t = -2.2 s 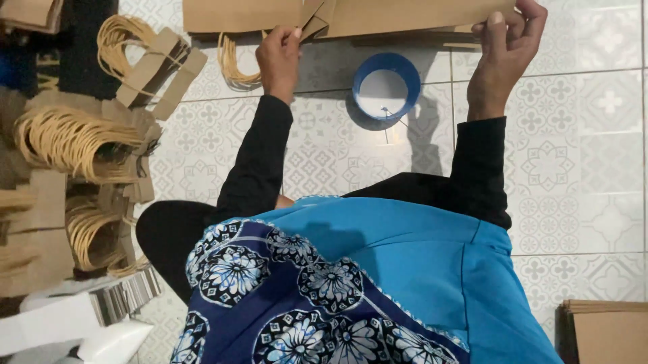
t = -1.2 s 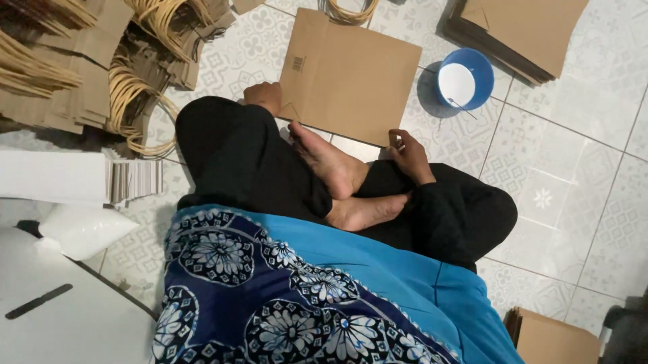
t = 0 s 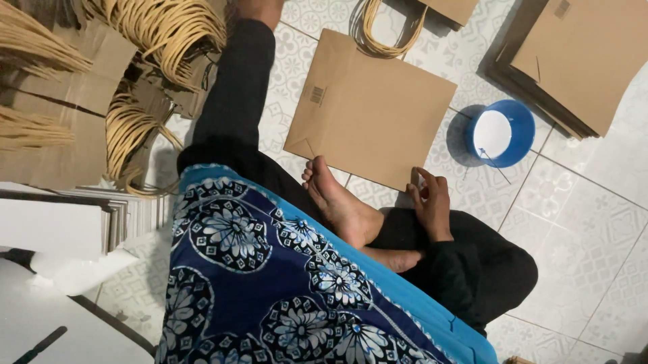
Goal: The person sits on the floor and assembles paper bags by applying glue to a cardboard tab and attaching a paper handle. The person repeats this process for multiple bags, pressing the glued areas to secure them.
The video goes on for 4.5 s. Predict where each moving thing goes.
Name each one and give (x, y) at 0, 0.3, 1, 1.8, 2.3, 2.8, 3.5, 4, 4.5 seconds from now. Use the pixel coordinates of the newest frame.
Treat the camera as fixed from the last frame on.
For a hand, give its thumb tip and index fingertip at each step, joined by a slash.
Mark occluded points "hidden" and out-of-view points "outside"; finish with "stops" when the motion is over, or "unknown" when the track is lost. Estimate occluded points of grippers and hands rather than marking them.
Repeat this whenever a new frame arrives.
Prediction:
thin blue-tipped glue brush: (493, 165) (493, 165) (493, 165) (492, 162) (487, 159) (487, 160) (480, 159) (482, 159) (492, 147)
right hand: (409, 186)/(418, 169) (407, 184)/(417, 168) (415, 183)/(426, 166) (493, 171)/(494, 165) (492, 162)/(493, 161) (495, 165)/(494, 165) (490, 162)/(491, 168) (489, 165)/(489, 165) (502, 157)/(502, 160)

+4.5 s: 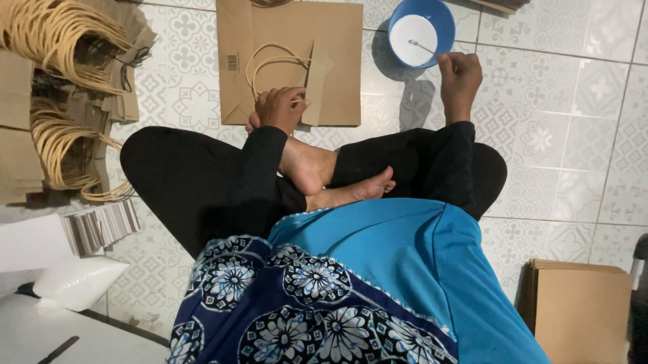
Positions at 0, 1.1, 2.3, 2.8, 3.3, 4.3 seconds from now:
twisted paper handle with cardboard tab: (298, 77) (316, 74) (299, 74) stops
twisted paper handle with cardboard tab: (292, 75) (276, 75) stops
thin blue-tipped glue brush: (426, 50) (356, 59) (357, 62) (349, 70) (345, 81) (363, 60)
left hand: (306, 103)/(304, 93) (298, 98)/(272, 81) (303, 104)/(307, 85) (302, 104)/(308, 85) (301, 104)/(307, 88) (306, 107)/(312, 89)
right hand: (440, 57)/(441, 60) (366, 71)/(365, 68) (375, 70)/(371, 66) (370, 76)/(365, 72) (365, 81)/(362, 78) (382, 69)/(379, 65)

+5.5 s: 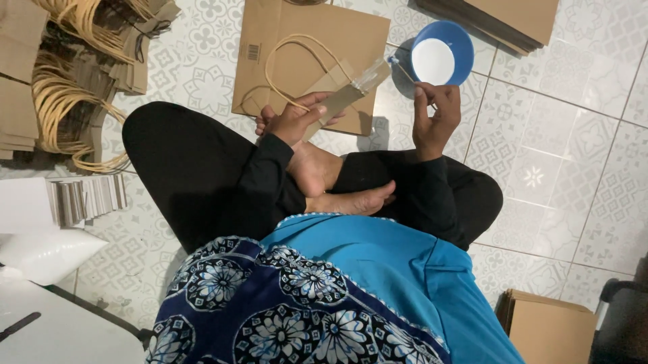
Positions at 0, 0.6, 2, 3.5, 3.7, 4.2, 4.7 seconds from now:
thin blue-tipped glue brush: (404, 72) (395, 77) (392, 81) (346, 108) (358, 96) (354, 98) (368, 87)
left hand: (324, 109)/(332, 93) (327, 111)/(335, 97) (322, 109)/(328, 88) (321, 119)/(330, 86) stops
right hand: (420, 87)/(417, 81) (409, 90)/(408, 87) (406, 94)/(404, 89) (363, 115)/(360, 112) (377, 103)/(374, 99) (371, 109)/(368, 105) (385, 99)/(380, 96)

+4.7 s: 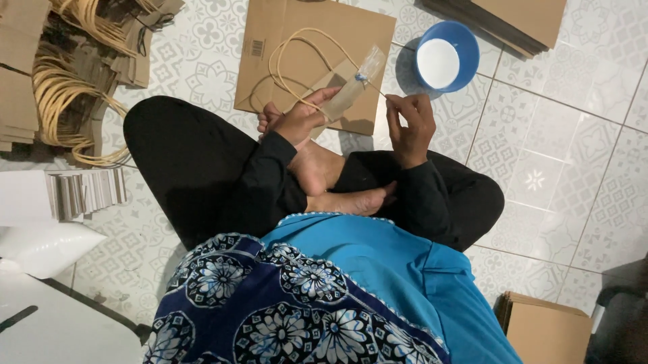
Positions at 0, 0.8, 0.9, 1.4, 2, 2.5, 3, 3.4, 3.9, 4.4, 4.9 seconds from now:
twisted paper handle with cardboard tab: (329, 73) (328, 72) (330, 72) (335, 76) (338, 81) (340, 84) (338, 80) (338, 80) (333, 81) (329, 73) (325, 73)
thin blue-tipped glue brush: (375, 88) (397, 80) (404, 75) (379, 96) (385, 92) (398, 82) (390, 94) (409, 78) (393, 93) (363, 112) (385, 86)
left hand: (322, 122)/(338, 88) (325, 121)/(339, 88) (326, 122)/(340, 88) (326, 123)/(341, 91) (325, 127)/(343, 96) (325, 129)/(347, 99) (326, 126)/(345, 95) (328, 126)/(346, 95) (327, 124)/(342, 93) (327, 120)/(338, 87) (326, 120)/(335, 87)
right hand: (391, 101)/(386, 98) (412, 93)/(409, 92) (417, 92)/(414, 87) (397, 102)/(395, 99) (402, 99)/(400, 96) (414, 94)/(411, 91) (408, 100)/(407, 96) (422, 91)/(422, 86) (411, 101)/(408, 97) (380, 118)/(380, 113) (397, 101)/(397, 97)

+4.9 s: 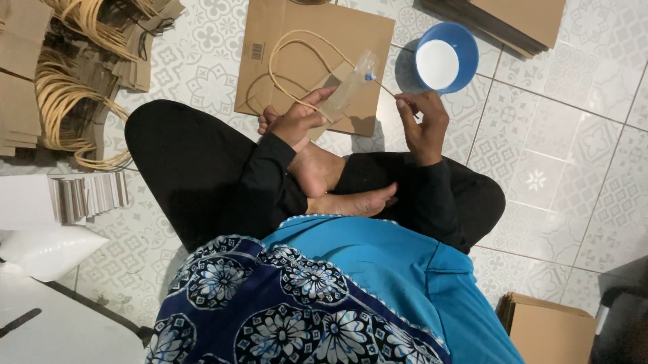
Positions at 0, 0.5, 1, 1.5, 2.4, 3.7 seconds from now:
twisted paper handle with cardboard tab: (323, 75) (322, 75) (324, 72) (325, 73) (323, 73) (303, 70)
thin blue-tipped glue brush: (383, 87) (376, 96) (365, 105) (357, 115) (364, 99) (328, 124)
left hand: (324, 122)/(333, 89) (325, 122)/(335, 89) (324, 121)/(334, 88) (325, 122)/(334, 87) (324, 121)/(334, 87) (304, 85)/(320, 71)
right hand: (396, 102)/(395, 98) (392, 105)/(390, 101) (382, 112)/(382, 109) (374, 119)/(374, 116) (380, 112)/(378, 108) (350, 135)/(343, 128)

